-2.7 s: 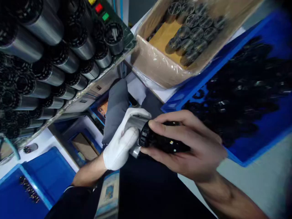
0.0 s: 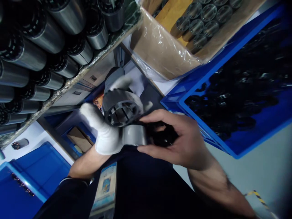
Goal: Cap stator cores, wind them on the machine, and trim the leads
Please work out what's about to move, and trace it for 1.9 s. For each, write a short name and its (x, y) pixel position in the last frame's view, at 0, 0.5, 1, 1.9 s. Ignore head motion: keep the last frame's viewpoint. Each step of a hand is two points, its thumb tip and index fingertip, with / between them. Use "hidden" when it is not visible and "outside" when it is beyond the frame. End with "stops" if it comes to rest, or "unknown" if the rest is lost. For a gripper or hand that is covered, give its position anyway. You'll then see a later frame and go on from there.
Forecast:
steel stator core: (121, 108) (131, 117) (124, 113) (142, 122)
steel stator core: (134, 135) (134, 134) (133, 134) (138, 141)
bunch of black plastic caps: (163, 135) (154, 128) (159, 127) (180, 135)
left hand: (95, 92)/(128, 90) (158, 128)/(133, 106) (145, 120)/(131, 102) (133, 117)/(145, 111)
right hand: (136, 148)/(142, 127) (147, 130)/(143, 116) (148, 132)/(145, 124) (144, 133)/(152, 114)

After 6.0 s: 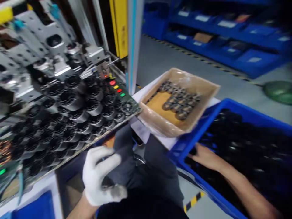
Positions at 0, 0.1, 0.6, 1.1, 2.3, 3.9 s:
steel stator core: hidden hidden hidden (180, 98) (138, 164) (147, 172)
steel stator core: hidden hidden hidden (178, 113) hidden (146, 191)
bunch of black plastic caps: hidden hidden hidden (203, 146) hidden (179, 179)
left hand: (123, 183)/(119, 158) (160, 143)/(158, 132) (178, 105)/(174, 98) (185, 104)/(183, 103) (158, 172)/(141, 155) (144, 172)/(151, 160)
right hand: (180, 140)/(181, 136) (182, 143)/(184, 139) (185, 150)/(185, 149) (192, 145)/(196, 149) unknown

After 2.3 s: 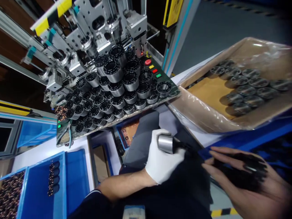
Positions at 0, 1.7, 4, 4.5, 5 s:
steel stator core: (166, 144) (179, 149) (171, 135) (169, 132) (166, 140)
steel stator core: hidden (176, 164) (173, 153) (179, 148) (173, 154)
bunch of black plastic caps: hidden (225, 163) (197, 167) (196, 164) (198, 160)
left hand: (191, 155)/(170, 136) (177, 147)/(185, 141) (152, 128)/(173, 128) (168, 129)/(173, 129) (159, 124)/(173, 137)

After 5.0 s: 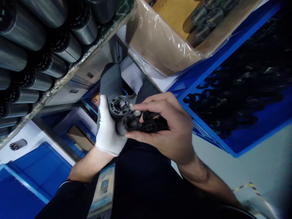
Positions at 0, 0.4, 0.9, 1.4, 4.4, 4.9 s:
steel stator core: (120, 107) (125, 115) (120, 117) (128, 120) outside hidden
steel stator core: (128, 123) (133, 137) (130, 140) (127, 142) outside outside
bunch of black plastic caps: (154, 122) (154, 129) (156, 131) (166, 131) hidden hidden
left hand: (103, 88)/(128, 99) (140, 122)/(131, 104) (150, 132)/(127, 104) (110, 120)/(126, 109) outside outside
right hand: (126, 127)/(131, 112) (139, 132)/(145, 114) (146, 126)/(135, 112) (135, 128)/(137, 111) unknown

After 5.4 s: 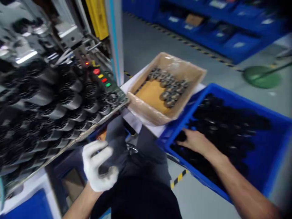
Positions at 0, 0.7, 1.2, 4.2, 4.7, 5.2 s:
steel stator core: hidden hidden (159, 115) (127, 147) (117, 147) (127, 152)
steel stator core: hidden hidden (155, 137) (129, 168) (136, 162) (136, 168)
bunch of black plastic caps: hidden (208, 120) (229, 140) (145, 177) (149, 171) (196, 157)

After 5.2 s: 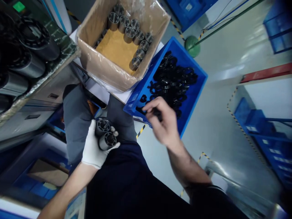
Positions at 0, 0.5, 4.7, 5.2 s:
steel stator core: (79, 132) (95, 132) hidden hidden
steel stator core: (97, 145) (100, 151) hidden hidden
bunch of black plastic caps: (154, 114) (155, 92) hidden hidden
right hand: (144, 112)/(140, 111) (148, 98)/(151, 89) unknown

